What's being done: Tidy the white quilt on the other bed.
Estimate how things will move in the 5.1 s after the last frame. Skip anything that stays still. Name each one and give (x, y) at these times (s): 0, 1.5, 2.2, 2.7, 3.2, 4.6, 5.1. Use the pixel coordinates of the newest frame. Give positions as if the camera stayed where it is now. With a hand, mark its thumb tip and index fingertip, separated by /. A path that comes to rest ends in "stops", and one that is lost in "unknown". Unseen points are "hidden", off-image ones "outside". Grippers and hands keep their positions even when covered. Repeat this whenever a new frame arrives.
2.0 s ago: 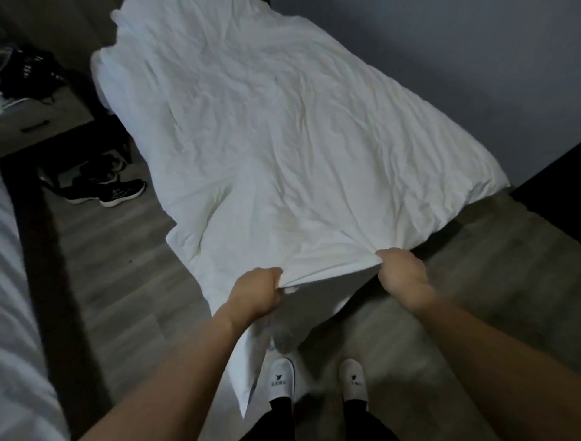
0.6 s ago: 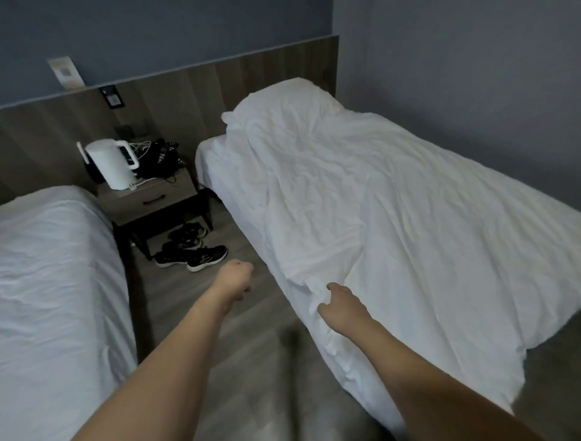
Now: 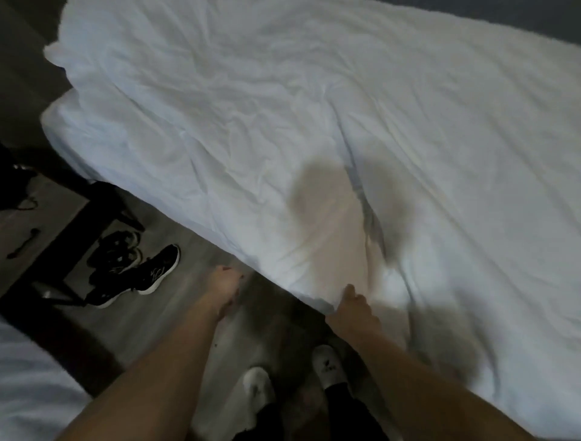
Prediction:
white quilt: (363, 159) (363, 159) (230, 94) (204, 63) (185, 86) (279, 89) (325, 109)
left hand: (240, 272)/(238, 273) (33, 107)/(41, 110) (49, 77)/(58, 89) outside outside outside/(92, 9) outside/(150, 9)
right hand: (327, 311)/(350, 287) (95, 117)/(111, 109) (86, 103)/(100, 107) outside/(6, 33) outside (70, 10)/(76, 15) (120, 22)/(123, 23)

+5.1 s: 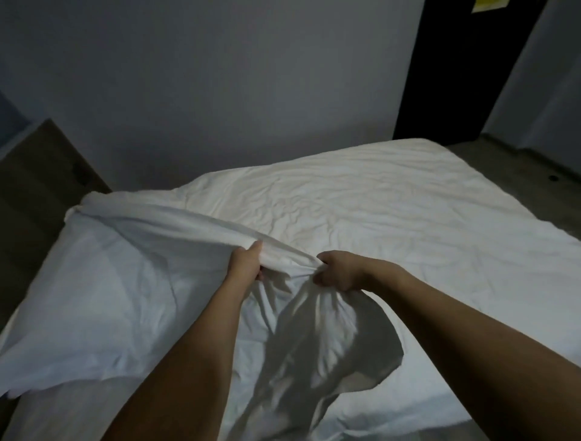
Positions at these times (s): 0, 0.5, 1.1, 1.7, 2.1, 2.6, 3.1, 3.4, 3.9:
white quilt: (336, 241) (396, 239) (422, 223) (435, 229) (421, 244) (421, 244) (421, 244) (421, 244) (431, 226)
left hand: (259, 241)/(257, 255) (417, 225)/(418, 240) (566, 196)/(529, 206) outside outside outside (546, 194)/(523, 202) (501, 219)/(489, 240) (476, 199)/(471, 196)
right hand: (315, 278)/(319, 277) (506, 282)/(518, 287) outside outside outside outside outside/(564, 142) (526, 155)/(506, 154) (471, 160)/(457, 167)

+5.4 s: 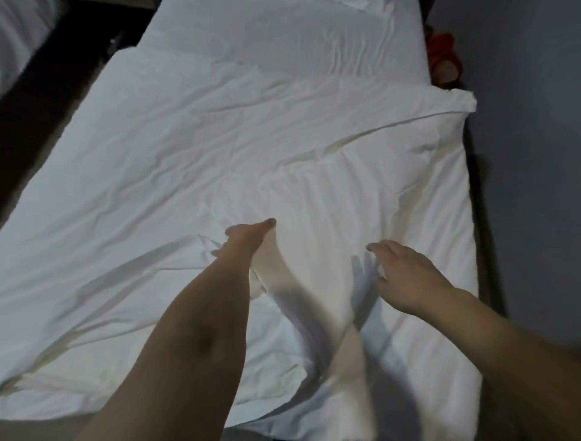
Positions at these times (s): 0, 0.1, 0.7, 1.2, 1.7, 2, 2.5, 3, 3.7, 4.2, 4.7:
white quilt: (259, 209) (261, 207) (246, 214) (309, 243) (274, 249) (274, 249) (276, 240) (259, 217) (259, 217) (259, 217) (276, 230)
left hand: (275, 216)/(238, 236) (283, 221)/(265, 230) (406, 310)/(401, 305) outside outside (294, 423)/(299, 378) (307, 435)/(310, 419) outside outside outside/(556, 122) (486, 148)/(454, 141)
right hand: (377, 273)/(366, 241) (374, 251)/(370, 224) (414, 245)/(392, 232) outside outside outside/(414, 403) outside outside outside outside (470, 118)/(461, 104)

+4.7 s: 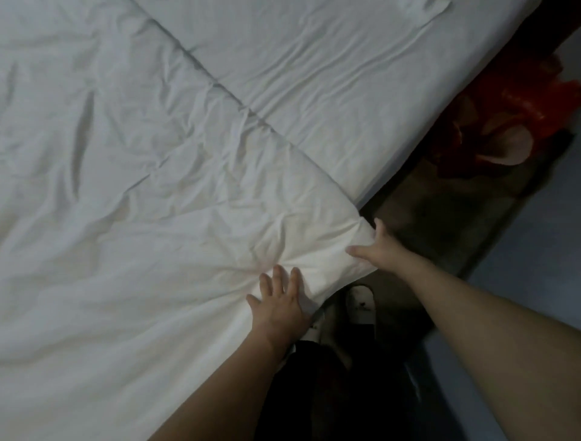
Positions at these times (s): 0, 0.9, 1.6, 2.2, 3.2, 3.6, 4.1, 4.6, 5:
white quilt: (136, 218) (88, 236) (97, 53) (172, 57) (172, 57) (172, 57) (200, 68) (200, 61) (248, 78)
left hand: (314, 307)/(294, 265) (239, 327)/(211, 306) outside outside (172, 281)/(145, 253) (201, 191)/(193, 150) (180, 169)/(178, 166) (313, 120)/(314, 123) (407, 101)/(400, 102)
right hand: (343, 250)/(377, 218) (246, 167)/(252, 153) outside outside (265, 188)/(245, 156) (270, 181)/(257, 140) (269, 152)/(267, 148) (392, 55)/(382, 52) (458, 68)/(445, 49)

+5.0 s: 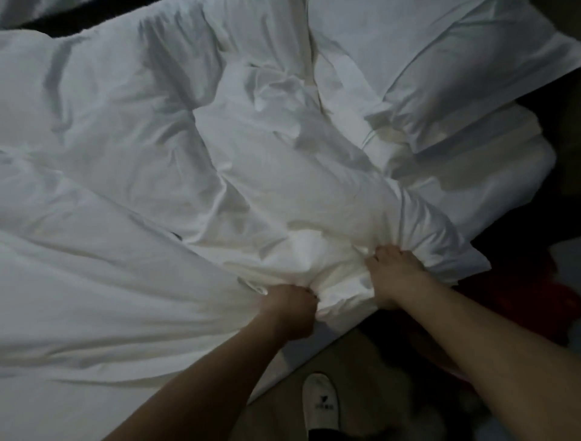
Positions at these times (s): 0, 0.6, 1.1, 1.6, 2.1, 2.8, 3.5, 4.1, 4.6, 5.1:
white quilt: (172, 200) (162, 167) (180, 166) (163, 156) (170, 141) (142, 158) (210, 140) (246, 159) (249, 178) (178, 133)
left hand: (304, 316)/(303, 306) (278, 101)/(283, 108) (304, 144)/(286, 138) (295, 99)/(297, 102) (298, 148)/(299, 155) (280, 165)/(279, 170) (340, 92)/(342, 88) outside outside (262, 44)/(250, 40)
right hand: (376, 293)/(372, 256) (337, 183)/(353, 189) (324, 197)/(346, 188) (322, 196)/(335, 188) (320, 204)/(327, 206) (326, 207)/(333, 202) (388, 157)/(393, 145) (280, 64)/(328, 45) (290, 71)/(293, 57) (272, 38)/outside

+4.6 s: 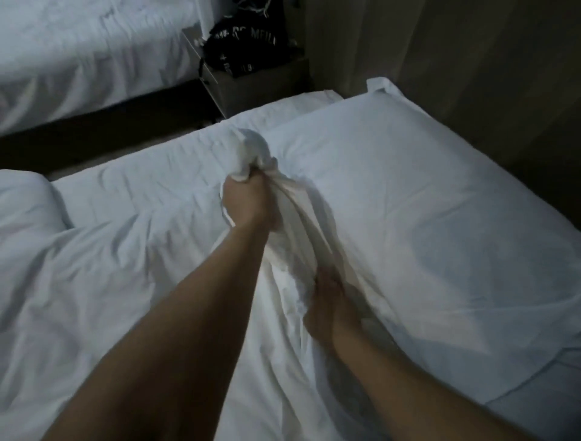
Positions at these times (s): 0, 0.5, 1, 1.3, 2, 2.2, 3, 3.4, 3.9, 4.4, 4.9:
white quilt: (250, 336) (174, 271) (165, 340) (165, 340) (165, 340) (165, 340) (94, 324) (92, 406) outside outside outside
left hand: (250, 170)/(251, 172) (280, 230)/(265, 215) (274, 369)/(267, 334) (249, 408)/(245, 368) outside outside outside outside outside outside outside
right hand: (313, 300)/(317, 271) (294, 254)/(320, 208) (330, 338)/(329, 304) (282, 415)/(308, 371) outside outside outside outside outside outside unknown

